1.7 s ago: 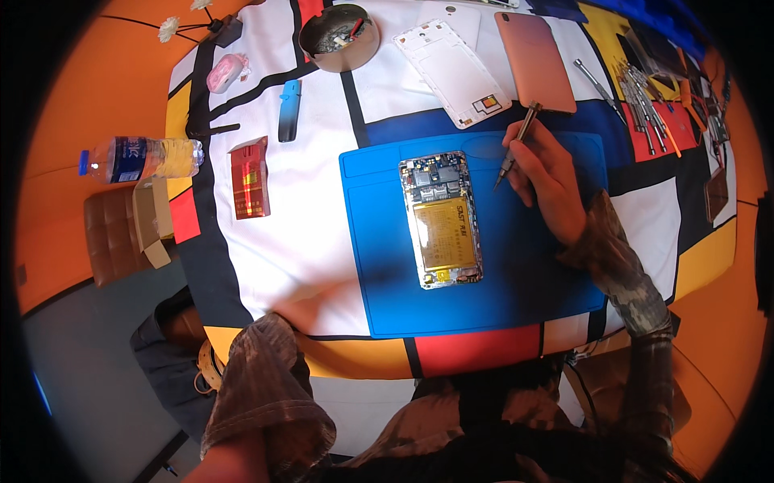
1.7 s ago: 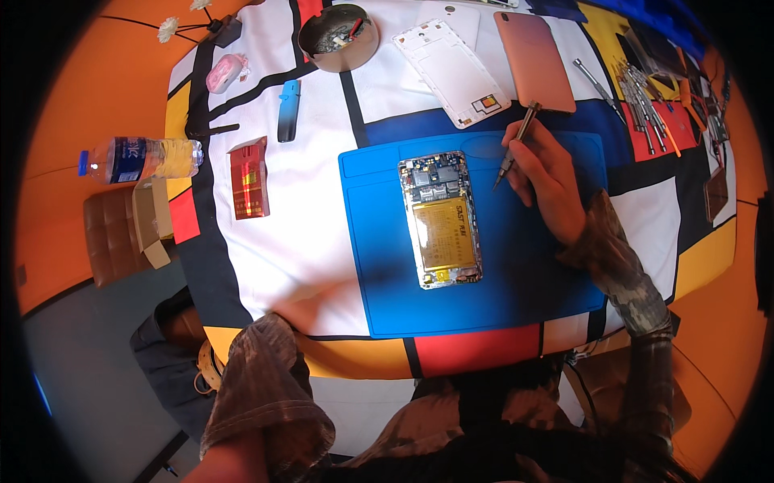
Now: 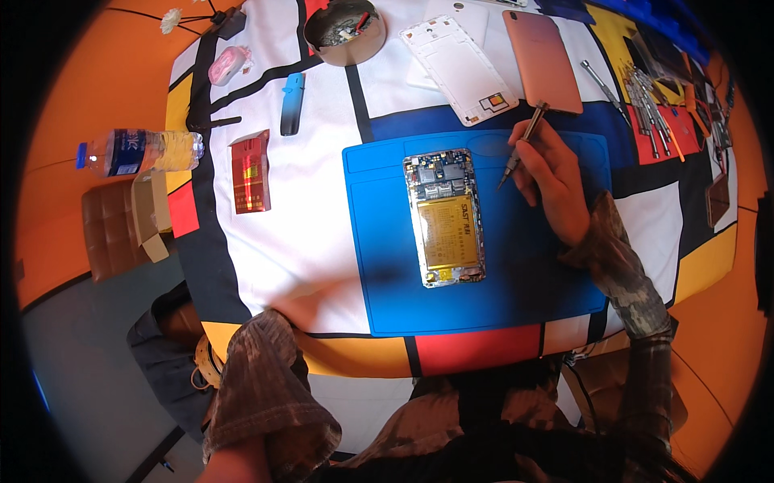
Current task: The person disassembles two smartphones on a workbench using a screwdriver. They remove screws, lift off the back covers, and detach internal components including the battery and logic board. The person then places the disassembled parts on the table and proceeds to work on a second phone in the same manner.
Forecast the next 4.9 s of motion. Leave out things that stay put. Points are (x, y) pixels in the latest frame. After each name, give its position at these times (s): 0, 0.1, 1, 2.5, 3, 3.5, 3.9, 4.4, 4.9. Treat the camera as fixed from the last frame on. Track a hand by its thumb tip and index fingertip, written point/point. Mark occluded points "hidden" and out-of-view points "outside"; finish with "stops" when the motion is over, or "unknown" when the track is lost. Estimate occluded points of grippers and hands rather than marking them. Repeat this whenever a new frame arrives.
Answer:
metal precision screwdriver: (521, 145) (521, 145) (522, 143) (516, 160) (513, 163) (513, 183) (507, 187) (509, 180) (482, 155)

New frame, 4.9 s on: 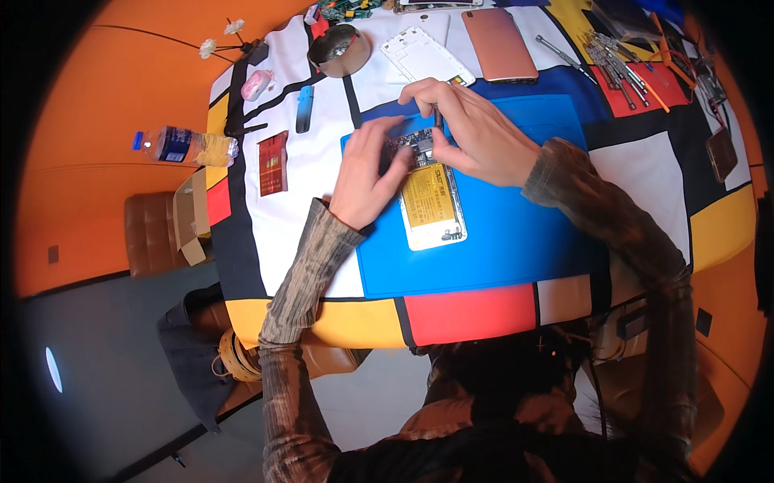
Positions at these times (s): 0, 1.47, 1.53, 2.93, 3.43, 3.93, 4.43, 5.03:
metal precision screwdriver: (438, 121) (449, 124) (451, 121) (458, 118) (459, 119) (462, 112) (442, 95) (456, 94)
left hand: (410, 159)/(399, 126) (386, 172)/(392, 142) (384, 173)/(390, 144) (391, 155)/(399, 139) (390, 154)/(397, 140) (391, 155)/(399, 140) (420, 164)/(416, 130) (423, 162)/(409, 134)
right hand: (432, 129)/(425, 110) (435, 132)/(437, 107) (430, 129)/(439, 108) (450, 125)/(453, 100) (450, 126)/(450, 101) (454, 121)/(457, 92) (437, 103)/(447, 79) (450, 98)/(458, 72)

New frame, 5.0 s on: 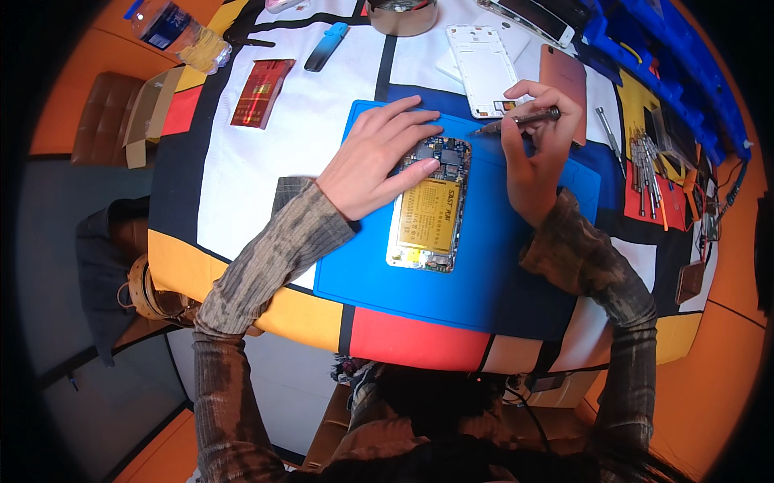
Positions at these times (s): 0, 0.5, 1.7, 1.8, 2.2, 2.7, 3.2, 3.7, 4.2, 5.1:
metal precision screwdriver: (514, 122) (509, 148) (495, 161) (497, 160) (499, 162) (500, 162) (501, 161) (500, 159) (503, 156) (518, 146)
left hand: (437, 168)/(432, 129) (432, 161)/(431, 122) (404, 144)/(431, 116) stops
right hand: (503, 121)/(530, 104) (495, 150)/(517, 126) (485, 154)/(506, 141) (485, 155)/(506, 140) (479, 151)/(503, 137) (483, 156)/(509, 144) (484, 154)/(512, 144) (487, 154)/(514, 140) (489, 158)/(515, 139) (500, 148)/(526, 124)

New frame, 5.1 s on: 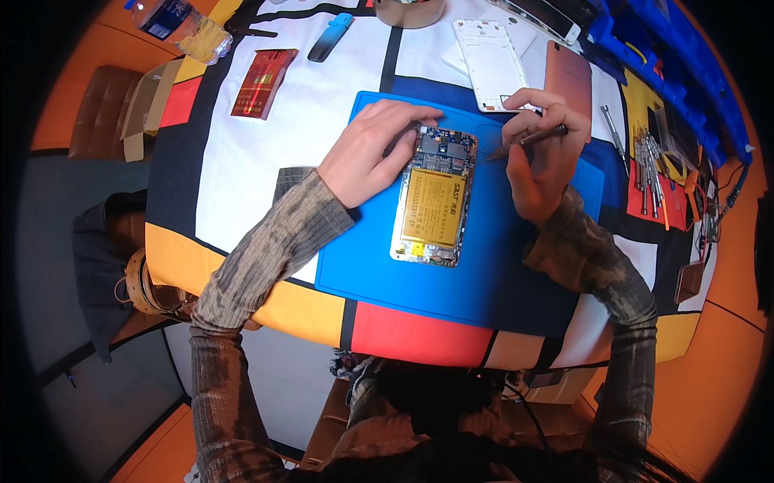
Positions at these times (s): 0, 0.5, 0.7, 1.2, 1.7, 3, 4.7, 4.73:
metal precision screwdriver: (525, 141) (522, 131) (520, 126) (520, 121) (520, 118) (516, 116) stops
left hand: (411, 134)/(433, 113) (437, 161)/(442, 143) (452, 171)/(452, 159) (447, 168)/(456, 156) (447, 164)/(456, 150) (445, 168)/(450, 150) (442, 128)/(434, 128) (437, 118)/(431, 124)
right hand: (506, 143)/(533, 119) (504, 132)/(533, 112) (499, 129)/(531, 107) (500, 124)/(526, 101) (499, 123)/(525, 96) (496, 119)/(520, 93) (492, 129)/(516, 100) (490, 131)/(514, 101)

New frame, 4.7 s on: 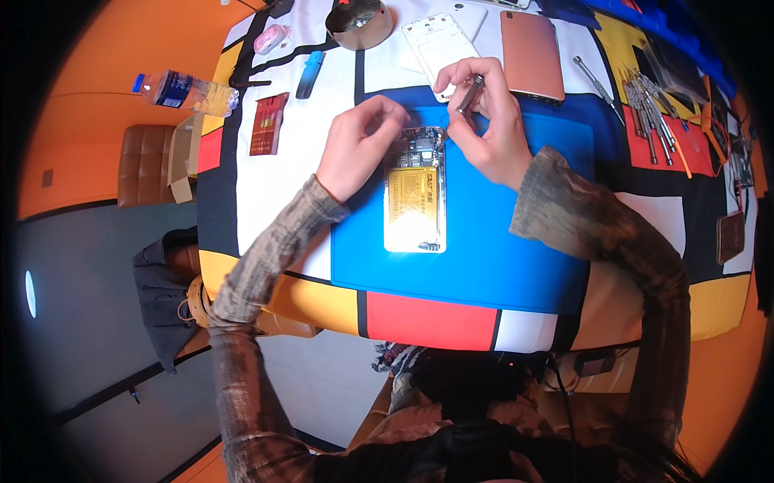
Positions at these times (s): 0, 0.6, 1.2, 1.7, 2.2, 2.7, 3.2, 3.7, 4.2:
metal precision screwdriver: (464, 103) (464, 125) (465, 125) (461, 133) (462, 132) (463, 134) (476, 120) (477, 105) (479, 105)
right hand: (450, 119)/(456, 84) (458, 129)/(457, 102) (460, 129)/(462, 103) (453, 134)/(455, 110) (453, 130)/(457, 110) (459, 137)/(463, 112) (463, 124)/(473, 99) (465, 106)/(481, 81) (468, 103)/(481, 76)

